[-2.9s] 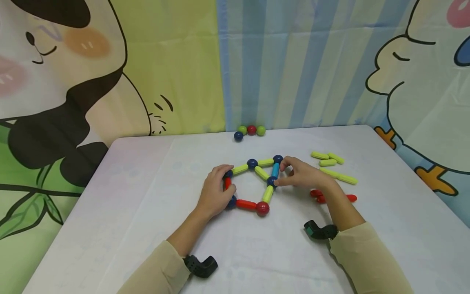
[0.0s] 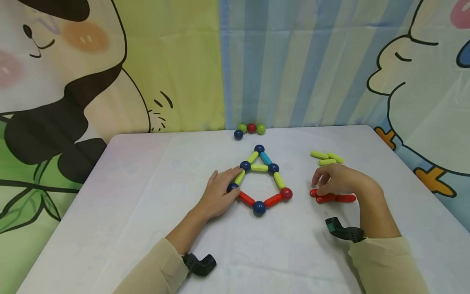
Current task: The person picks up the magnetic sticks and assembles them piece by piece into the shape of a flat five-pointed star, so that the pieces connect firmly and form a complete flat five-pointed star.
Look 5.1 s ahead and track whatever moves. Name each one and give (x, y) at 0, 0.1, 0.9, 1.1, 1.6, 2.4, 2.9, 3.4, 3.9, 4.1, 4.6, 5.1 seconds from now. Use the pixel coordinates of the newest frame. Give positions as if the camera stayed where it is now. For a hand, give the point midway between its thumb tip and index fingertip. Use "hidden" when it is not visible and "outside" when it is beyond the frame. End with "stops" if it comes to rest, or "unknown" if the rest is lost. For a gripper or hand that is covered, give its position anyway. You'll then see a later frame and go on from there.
red magnetic stick: (316, 193) (315, 190) (294, 170) (290, 170) stops
red magnetic stick: (325, 198) (325, 198) (325, 198) (325, 198) (325, 198) (325, 198) (325, 198) (325, 198) (325, 201) (324, 200) (319, 193) (314, 184)
red magnetic stick: (346, 198) (346, 198) (346, 198) (346, 198) (346, 198) (346, 198) (346, 198) (346, 198) (346, 198) (346, 198) (342, 199) (333, 198)
right hand: (313, 190) (313, 192) (290, 174) (286, 174) (284, 173) (284, 172) (292, 170) (305, 173) (321, 199) (323, 201) (318, 194) (311, 184)

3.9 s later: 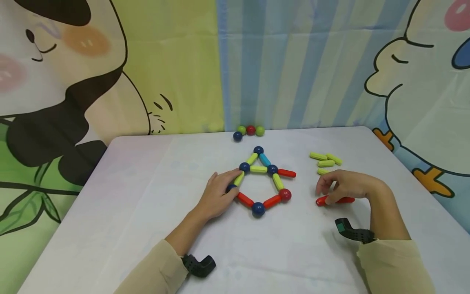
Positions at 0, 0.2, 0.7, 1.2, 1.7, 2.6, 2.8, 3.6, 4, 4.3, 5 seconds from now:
red magnetic stick: (323, 201) (323, 200) (318, 194) (313, 184) (304, 181) (294, 186) stops
red magnetic stick: (346, 199) (346, 199) (340, 199) (332, 198) stops
right hand: (320, 199) (322, 202) (317, 195) (310, 185) (303, 183) (298, 181) (298, 179) (284, 146) (259, 139) (250, 140) (238, 138)

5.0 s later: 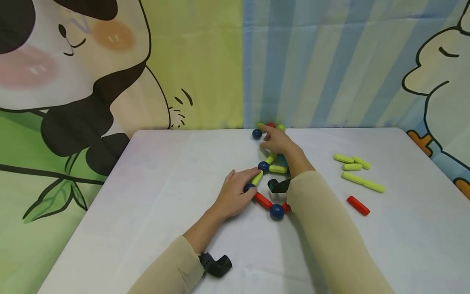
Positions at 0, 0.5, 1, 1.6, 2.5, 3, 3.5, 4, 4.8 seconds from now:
red magnetic stick: (308, 176) (308, 176) (308, 176) (308, 176) (308, 176) (308, 176) (308, 176) (308, 176) (297, 168)
red magnetic stick: (316, 191) (316, 191) (316, 191) (316, 191) (316, 191) (316, 191) (316, 191) (316, 191) (307, 179)
dark blue magnetic ball: (257, 134) (257, 139) (261, 136) (278, 132) (317, 147) (327, 162) (328, 177) (325, 180) (312, 168)
right hand: (258, 136) (257, 139) (261, 136) (277, 132) (317, 147) (327, 161) (328, 177) (325, 181) (310, 182)

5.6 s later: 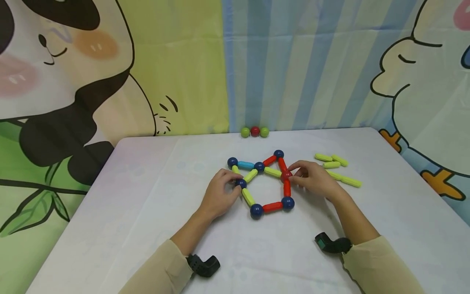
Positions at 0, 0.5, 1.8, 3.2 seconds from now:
red magnetic stick: (269, 161) (257, 159) stops
red magnetic stick: (283, 165) (271, 161) stops
red magnetic stick: hidden hidden (313, 178) (291, 171)
dark blue magnetic ball: (278, 154) (263, 151) stops
right hand: (288, 176) (283, 176) (309, 182) (291, 171)

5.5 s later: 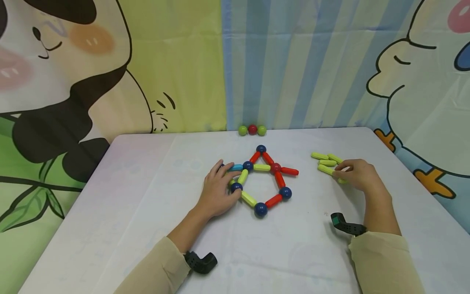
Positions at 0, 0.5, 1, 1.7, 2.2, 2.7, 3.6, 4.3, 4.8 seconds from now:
lime green magnetic stick: (342, 180) (346, 183) (347, 182) (331, 173) (311, 175) (301, 184) (296, 186) (296, 186) (291, 186)
right hand: (336, 174) (344, 178) (347, 184) (331, 175) (308, 178) (298, 185) (300, 176) (284, 138) (268, 135)

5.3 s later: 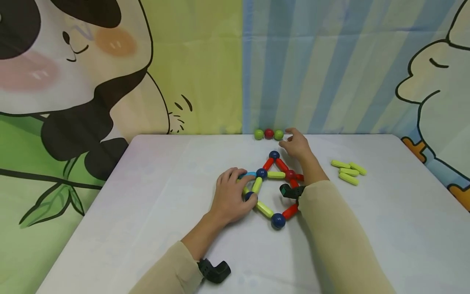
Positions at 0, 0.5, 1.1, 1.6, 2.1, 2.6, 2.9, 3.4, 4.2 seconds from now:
green magnetic ball: (278, 135) (278, 136) (285, 135) (292, 136) (298, 149) (312, 160) (322, 167) (323, 181) (323, 184)
right hand: (282, 136) (279, 137) (284, 136) (292, 136) (297, 149) (310, 160) (320, 167) (322, 180) (318, 188)

